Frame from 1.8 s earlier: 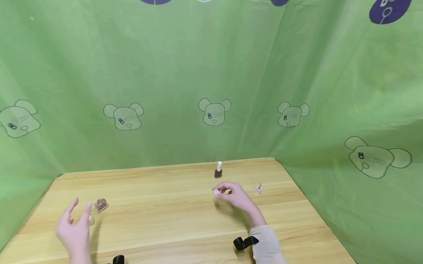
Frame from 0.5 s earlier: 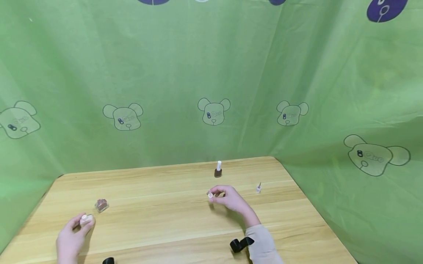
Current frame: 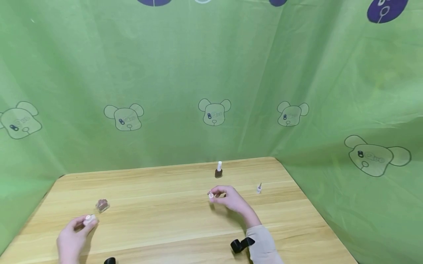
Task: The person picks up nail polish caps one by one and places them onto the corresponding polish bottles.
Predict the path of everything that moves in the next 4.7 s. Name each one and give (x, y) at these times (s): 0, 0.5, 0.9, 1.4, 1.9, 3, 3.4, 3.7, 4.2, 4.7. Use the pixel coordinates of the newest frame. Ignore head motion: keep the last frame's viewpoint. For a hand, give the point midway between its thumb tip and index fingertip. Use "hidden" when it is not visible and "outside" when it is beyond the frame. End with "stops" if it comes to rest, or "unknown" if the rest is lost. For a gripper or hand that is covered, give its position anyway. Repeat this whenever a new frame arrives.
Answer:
pale nail polish bottle: (91, 221) (102, 213) (120, 203) (139, 198) (160, 197) (185, 201) (189, 203) (191, 203) (193, 205) (194, 206)
left hand: (104, 216) (116, 210) (134, 201) (152, 196) (173, 196) (199, 200) (204, 202) (206, 203) (207, 204) (209, 204)

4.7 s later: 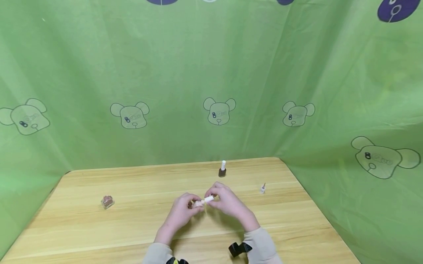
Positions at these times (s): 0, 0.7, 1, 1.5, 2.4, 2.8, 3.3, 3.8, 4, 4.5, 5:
right hand: (217, 200) (215, 202) (214, 197) (215, 191) (214, 193) (216, 193) (213, 188) stops

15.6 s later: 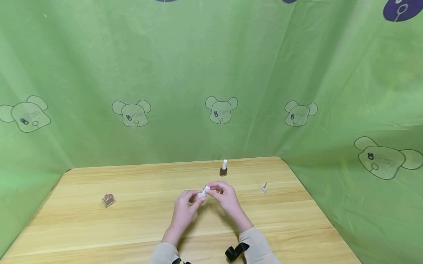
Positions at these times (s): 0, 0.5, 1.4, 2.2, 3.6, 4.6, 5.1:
pale nail polish bottle: (202, 195) (201, 195) (202, 186) (203, 173) (199, 172) stops
white cap with pale brush: (206, 190) (207, 189) (206, 181) (205, 168) (199, 166) stops
left hand: (214, 195) (214, 194) (214, 185) (215, 172) (210, 171) (207, 170) (199, 172)
right hand: (217, 187) (217, 186) (243, 172) (273, 167) (279, 179) (273, 186) (272, 187)

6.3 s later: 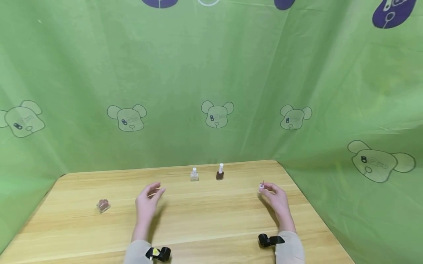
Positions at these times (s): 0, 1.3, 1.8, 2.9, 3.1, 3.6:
dusty pink nail polish bottle: (103, 206) (103, 206) (103, 206) (103, 205) (104, 204) (118, 201)
white cap with pink brush: (262, 187) (239, 183) (223, 189) (209, 197) (207, 198) (205, 200)
left hand: (173, 184) (127, 190) (112, 194) (115, 202) (115, 202) (130, 198)
right hand: (270, 185) (247, 182) (232, 188) (218, 197) (216, 197) (214, 200)

